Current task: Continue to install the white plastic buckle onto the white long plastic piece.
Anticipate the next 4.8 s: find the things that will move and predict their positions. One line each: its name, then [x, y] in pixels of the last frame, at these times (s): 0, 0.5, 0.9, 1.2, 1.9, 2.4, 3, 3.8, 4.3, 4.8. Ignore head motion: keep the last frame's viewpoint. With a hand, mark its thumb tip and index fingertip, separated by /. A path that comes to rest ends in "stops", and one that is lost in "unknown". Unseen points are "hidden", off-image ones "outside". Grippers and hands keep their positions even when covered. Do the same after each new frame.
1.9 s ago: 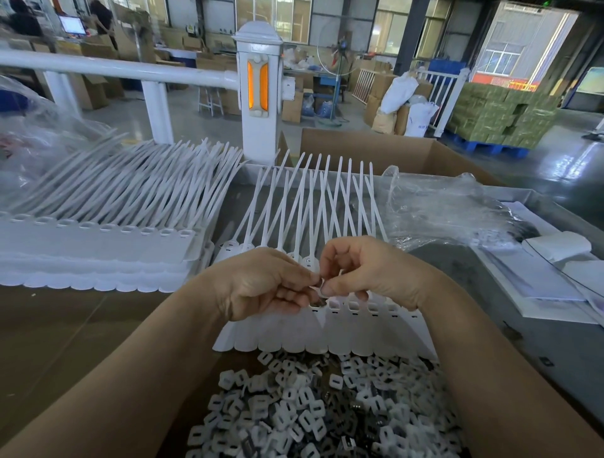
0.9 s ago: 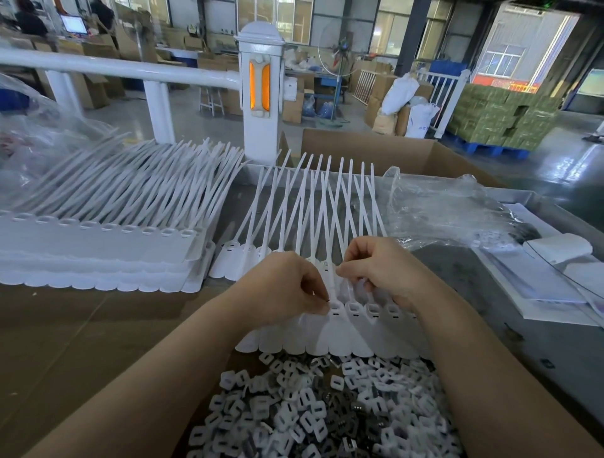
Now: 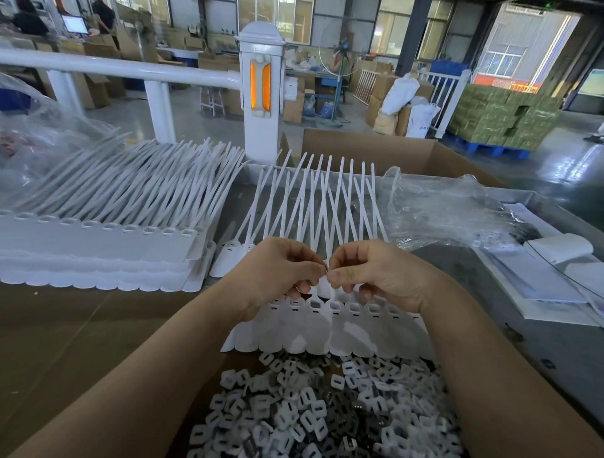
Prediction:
small metal locking clip: [327, 271] [330, 288] [334, 304] stops
small metal locking clip: hidden hidden hidden hidden [315, 275] [315, 276] [317, 278] [322, 275] [354, 292] [357, 308]
left hand: [321, 272]/[324, 273] [317, 276]/[317, 276] [321, 280]/[320, 277] [321, 277]/[320, 275] [318, 272]/[318, 272] [317, 274]/[316, 274] [316, 274]/[314, 274] [320, 275]/[318, 275] [353, 288]/[351, 296] [359, 296]/[353, 303]
right hand: [325, 281]/[331, 276] [330, 290]/[337, 295] [338, 304]/[345, 309] [334, 302]/[340, 301] [336, 300]/[332, 298] [336, 301]/[335, 301] [337, 300]/[335, 301] [323, 270]/[324, 277] [340, 259]/[339, 264] [339, 258]/[338, 266]

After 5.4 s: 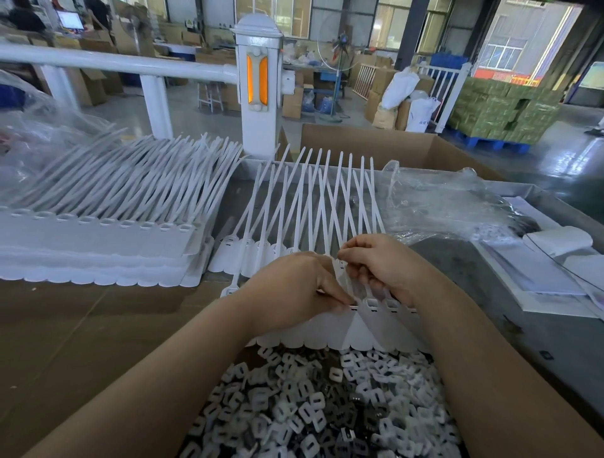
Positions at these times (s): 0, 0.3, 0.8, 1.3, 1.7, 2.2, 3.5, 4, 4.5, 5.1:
white plastic buckle: hidden hidden hidden [383, 380] [328, 263] [325, 275] [317, 286] [310, 298] stops
left hand: [345, 305]/[361, 301] [340, 317]/[353, 306] [337, 370]/[341, 361] [381, 368]/[385, 364] [326, 263]/[325, 266] [323, 267]/[322, 271] [299, 270]/[302, 277] [305, 289]/[304, 294] [305, 288]/[306, 291] [314, 292]/[311, 289]
right hand: [338, 253]/[337, 258] [337, 255]/[336, 259] [338, 258]/[338, 263] [336, 259]/[336, 265] [333, 265]/[329, 267] [326, 279]/[329, 279] [319, 282]/[321, 287] [308, 296]/[317, 298] [310, 299]/[318, 292] [310, 271]/[314, 279]

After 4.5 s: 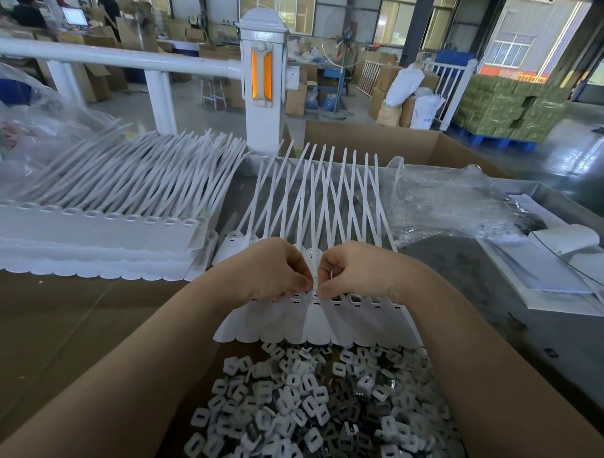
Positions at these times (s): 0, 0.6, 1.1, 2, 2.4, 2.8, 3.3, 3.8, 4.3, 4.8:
white plastic buckle: hidden hidden hidden [417, 381] [394, 324] [332, 256] [335, 275] [335, 285] [339, 295] [336, 293]
left hand: [310, 283]/[311, 286] [319, 287]/[316, 284] [326, 291]/[317, 283] [418, 367]/[426, 362] [389, 322]/[401, 318] [327, 251]/[323, 244] [333, 273]/[332, 259] [325, 289]/[333, 280] [331, 294]/[345, 295] [328, 292]/[329, 278]
right hand: [315, 294]/[323, 287] [315, 266]/[319, 274] [315, 266]/[319, 274] [335, 253]/[333, 263] [335, 252]/[331, 263] [332, 250]/[331, 256] [336, 278]/[342, 282] [338, 285]/[346, 294] [340, 280]/[352, 284] [338, 290]/[345, 293]

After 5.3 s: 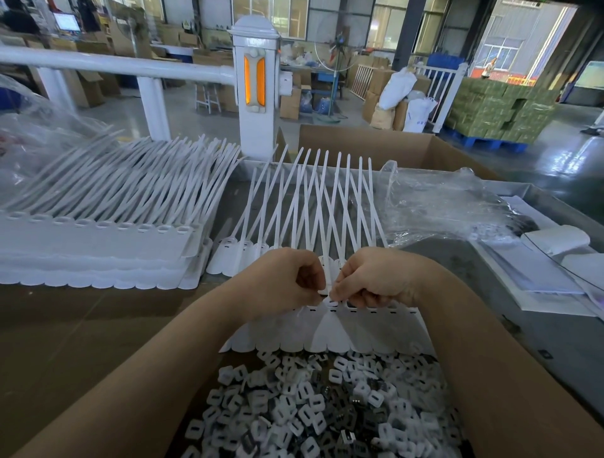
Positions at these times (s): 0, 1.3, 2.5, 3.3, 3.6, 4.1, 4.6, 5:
white plastic buckle: hidden [420, 380] [330, 260] [333, 271] [337, 264] [364, 290] [361, 301] [361, 302]
left hand: [321, 298]/[324, 289] [416, 365]/[419, 362] [320, 253]/[324, 257] [330, 268]/[323, 257] [335, 267]/[328, 258] [359, 289]/[356, 285] [358, 284]/[359, 294] [352, 299]/[361, 305]
right hand: [331, 299]/[342, 304] [334, 260]/[339, 279] [329, 264]/[327, 262] [331, 274]/[330, 265] [333, 260]/[334, 263] [341, 253]/[338, 264] stops

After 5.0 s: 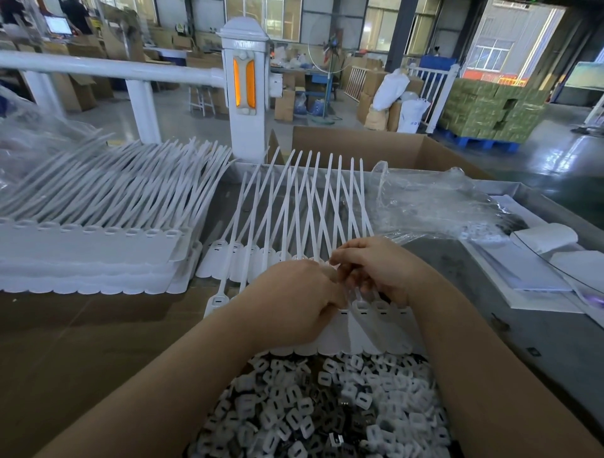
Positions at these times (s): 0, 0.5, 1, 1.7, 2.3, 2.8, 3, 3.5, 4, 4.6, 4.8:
strip of joined white plastic seal ties: [311, 310] [311, 310] [291, 306] [295, 305] [295, 303] [293, 304] [293, 303] [282, 286] [264, 300] [260, 302] [259, 302]
white plastic buckle: [343, 305] [343, 304] [333, 302] [320, 299] stops
left hand: [341, 301]/[351, 306] [335, 296]/[354, 300] [307, 289]/[316, 289] [245, 250]/[239, 224] [213, 235]/[235, 204] [211, 235]/[230, 205] [207, 233]/[228, 202] [191, 222]/[214, 194] [225, 241]/[234, 222] [305, 276]/[306, 252] [290, 264]/[291, 243]
right hand: [332, 257]/[329, 267] [329, 252]/[327, 265] [342, 254]/[348, 260] [360, 255]/[374, 257] [356, 244]/[377, 267] [381, 262]/[382, 271] [372, 242]/[373, 258] [368, 218]/[361, 229] [348, 248]/[341, 239] [336, 246]/[340, 227] [330, 260]/[327, 252]

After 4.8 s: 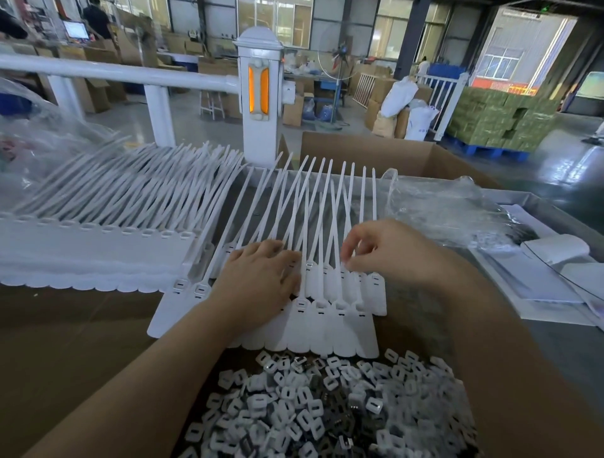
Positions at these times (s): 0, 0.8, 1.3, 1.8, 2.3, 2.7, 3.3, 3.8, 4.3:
small metal locking clip: hidden [300, 362] [301, 310] [328, 284] [336, 267] [337, 267] [337, 268] [328, 275] [330, 283]
left hand: [299, 267]/[300, 246] [299, 262]/[298, 243] [297, 261]/[297, 247] [334, 392]/[332, 373] [336, 389]/[328, 376] [328, 343]/[333, 339] [329, 288]/[328, 283] [327, 281]/[324, 269] [331, 269]/[323, 282]
right hand: [340, 265]/[337, 256] [293, 359]/[288, 353] [304, 310]/[299, 309] [326, 278]/[328, 283] [338, 262]/[337, 270] [337, 263]/[336, 269] [336, 264]/[336, 270] [325, 272]/[327, 276] [328, 274]/[329, 282]

